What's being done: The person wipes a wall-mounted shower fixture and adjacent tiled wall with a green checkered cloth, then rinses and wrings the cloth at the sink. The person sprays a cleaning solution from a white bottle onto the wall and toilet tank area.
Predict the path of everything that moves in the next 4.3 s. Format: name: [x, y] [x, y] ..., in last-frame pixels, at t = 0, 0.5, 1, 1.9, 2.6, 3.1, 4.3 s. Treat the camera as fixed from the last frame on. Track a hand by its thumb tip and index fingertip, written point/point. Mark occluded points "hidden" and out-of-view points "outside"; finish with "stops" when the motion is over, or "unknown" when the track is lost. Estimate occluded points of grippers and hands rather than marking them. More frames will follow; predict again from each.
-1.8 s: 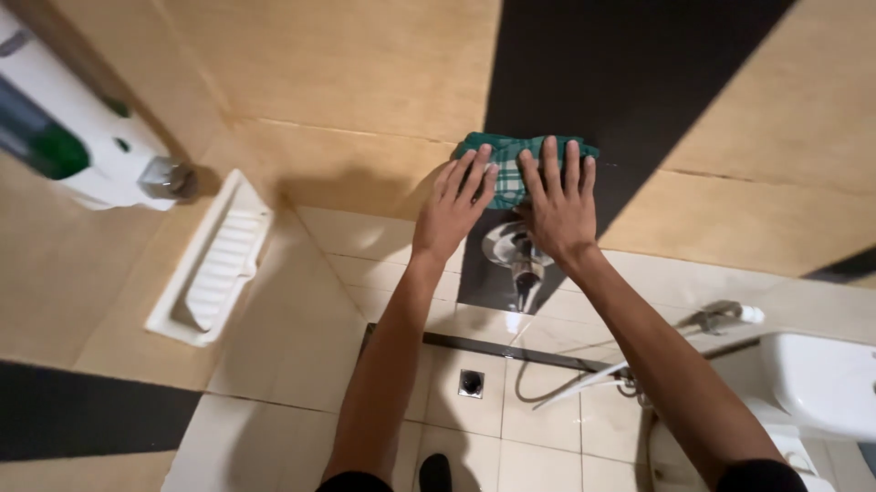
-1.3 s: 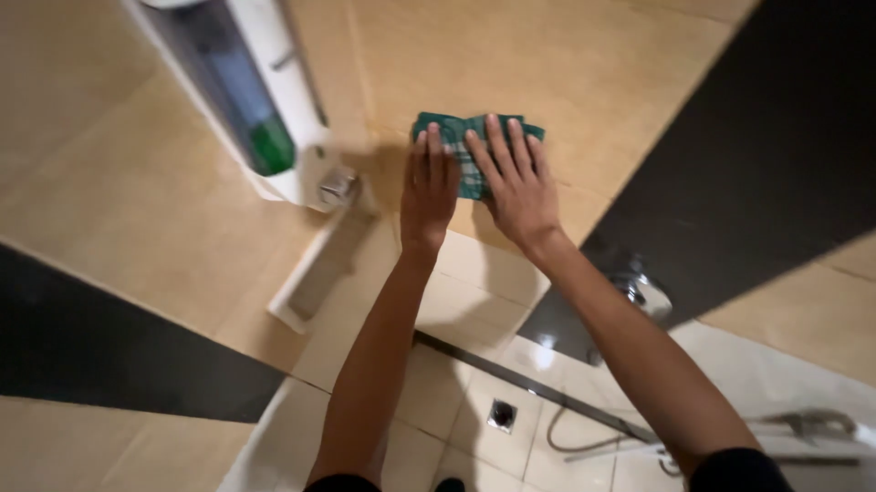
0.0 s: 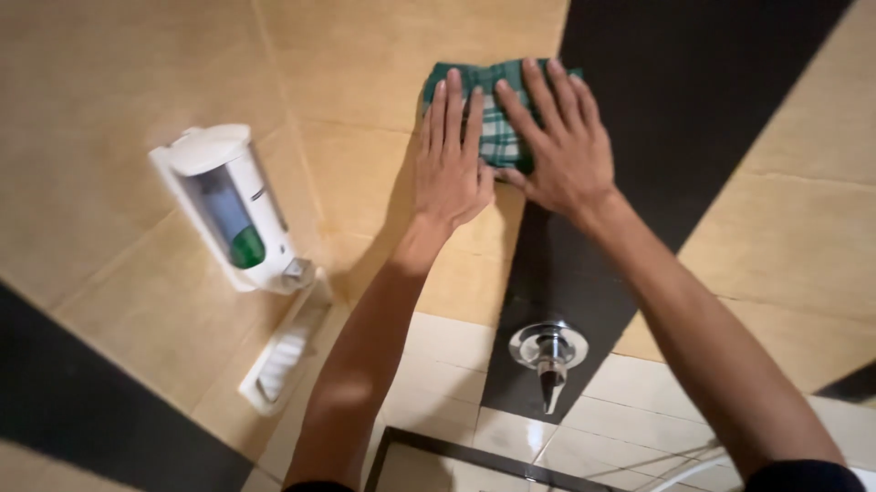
green checkered cloth: [498, 116] [553, 119] [546, 129] [709, 85] outside [869, 140] outside
left hand: [481, 160]/[474, 88] [534, 153]/[534, 86] [535, 175]/[522, 100] [677, 144]/[695, 27] outside [816, 201]/outside outside
right hand: [495, 173]/[503, 83] [540, 176]/[573, 91] [541, 191]/[559, 95] [674, 168]/[755, 23] [875, 189]/outside [778, 220]/outside outside

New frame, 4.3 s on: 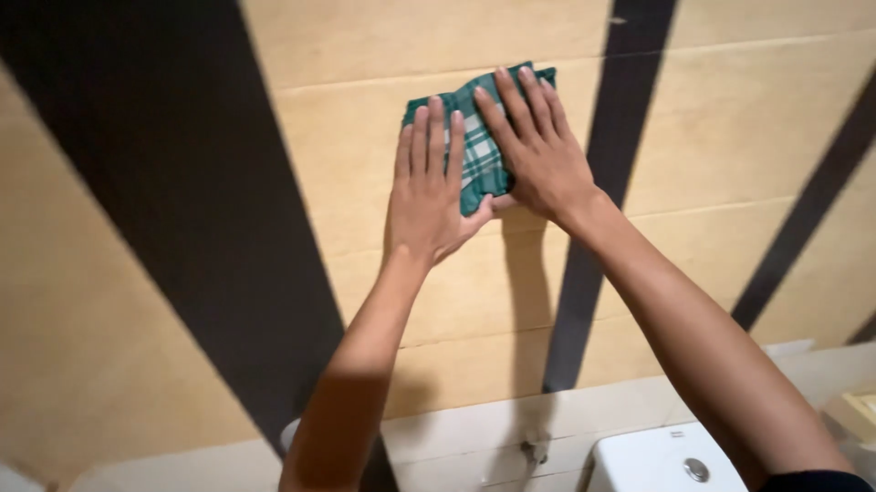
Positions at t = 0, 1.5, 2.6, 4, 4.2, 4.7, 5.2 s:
green checkered cloth: [479, 139] [399, 222] [344, 257] [479, 233] [570, 203] [652, 251] [555, 276]
left hand: [496, 203]/[452, 113] [391, 269]/[374, 201] [327, 309]/[314, 244] [460, 291]/[455, 220] [540, 255]/[549, 187] [614, 279]/[641, 236] [520, 311]/[540, 263]
right hand: [493, 207]/[482, 91] [408, 283]/[402, 186] [363, 310]/[339, 227] [495, 281]/[482, 198] [577, 248]/[577, 166] [636, 295]/[665, 225] [554, 321]/[564, 250]

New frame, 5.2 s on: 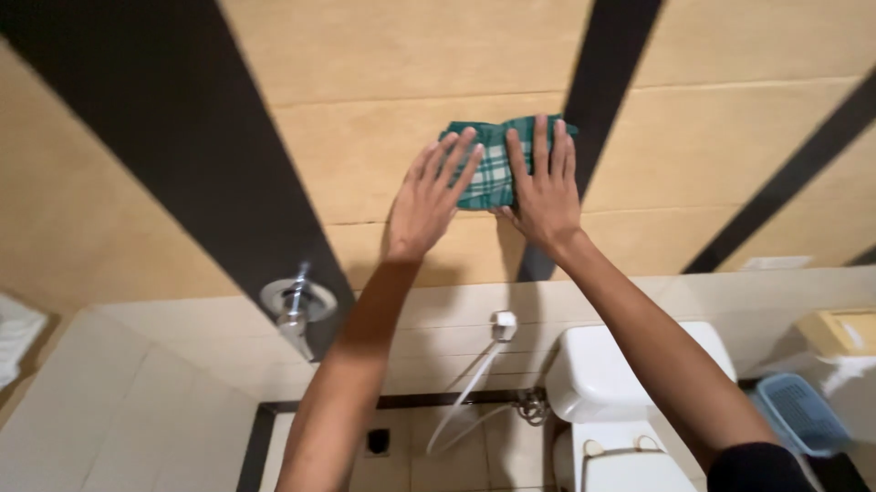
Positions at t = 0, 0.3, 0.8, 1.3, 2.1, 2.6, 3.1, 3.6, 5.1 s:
green checkered cloth: [498, 161] [351, 166] [278, 203] [345, 238] [523, 214] [445, 248] [313, 238] [184, 181] [288, 203]
left hand: [455, 196]/[477, 143] [330, 215]/[323, 152] [267, 232]/[242, 201] [316, 264]/[320, 237] [490, 228]/[504, 199] [410, 252]/[419, 234] [276, 253]/[277, 227] [144, 197]/[141, 169] [259, 220]/[248, 196]
right hand: [494, 212]/[513, 130] [367, 213]/[351, 136] [309, 233]/[272, 185] [376, 253]/[343, 224] [518, 246]/[545, 199] [437, 282]/[467, 243] [338, 262]/[329, 227] [230, 219]/[178, 161] [329, 235]/[294, 189]

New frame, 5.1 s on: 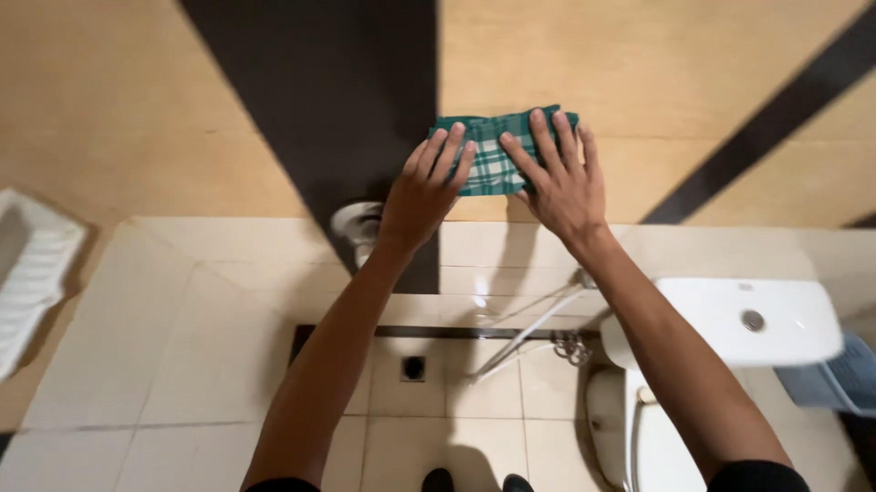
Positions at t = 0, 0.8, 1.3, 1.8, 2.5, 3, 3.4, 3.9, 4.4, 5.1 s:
green checkered cloth: [494, 152] [655, 212] [526, 237] [498, 183] outside outside [312, 30] [165, 89] [6, 130] [161, 146]
left hand: [459, 171]/[471, 143] [608, 230]/[639, 202] [492, 260]/[503, 236] [483, 231]/[470, 185] [342, 39]/outside [277, 23]/outside [258, 93]/outside [124, 123]/[101, 74] outside [145, 185]/[116, 127]
right hand: [516, 189]/[504, 135] [636, 244]/[668, 199] [543, 258]/[532, 230] [544, 205]/[507, 169] [435, 83]/outside [404, 84]/outside [358, 131]/outside [250, 153]/[128, 39] [122, 171]/outside [222, 185]/[136, 120]

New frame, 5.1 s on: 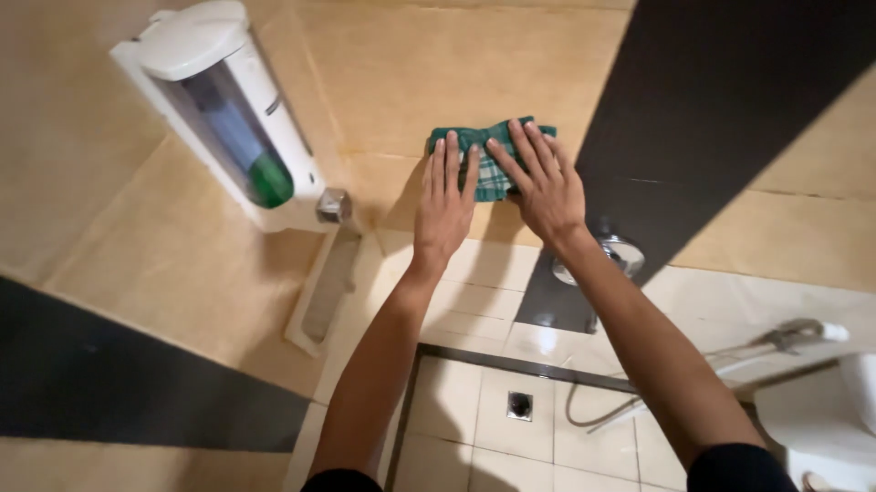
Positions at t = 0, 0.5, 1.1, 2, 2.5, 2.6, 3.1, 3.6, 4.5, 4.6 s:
green checkered cloth: [489, 160] [651, 114] outside outside outside outside outside hidden hidden hidden
left hand: [463, 187]/[470, 144] [585, 154]/[638, 86] [835, 152]/outside outside outside outside outside unknown
right hand: [509, 194]/[492, 139] [649, 162]/[679, 83] outside outside outside outside unknown

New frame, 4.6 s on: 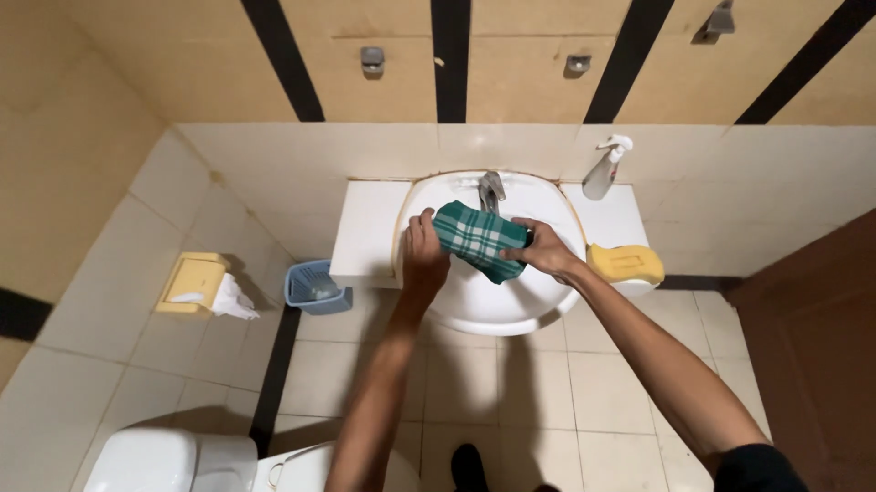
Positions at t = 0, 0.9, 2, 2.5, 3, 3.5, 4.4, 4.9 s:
green checkered cloth: [482, 241] [501, 242] [493, 268] [482, 252] [484, 255] [489, 260] stops
chrome sink faucet lever: [491, 187] [491, 187] [512, 147] [517, 122] stops
left hand: [442, 241]/[433, 211] [485, 242]/[483, 240] [482, 264]/[480, 259] [469, 256]/[467, 252] [472, 249]/[472, 247] [482, 254]/[465, 259] [455, 251]/[463, 263] [479, 248]/[461, 255]
right hand: [502, 258]/[512, 222] [534, 257]/[519, 244] [503, 203]/[500, 229] [499, 264]/[497, 258] [495, 246]/[494, 224] [495, 241]/[500, 247] [493, 236]/[493, 246] [497, 252]/[493, 247]

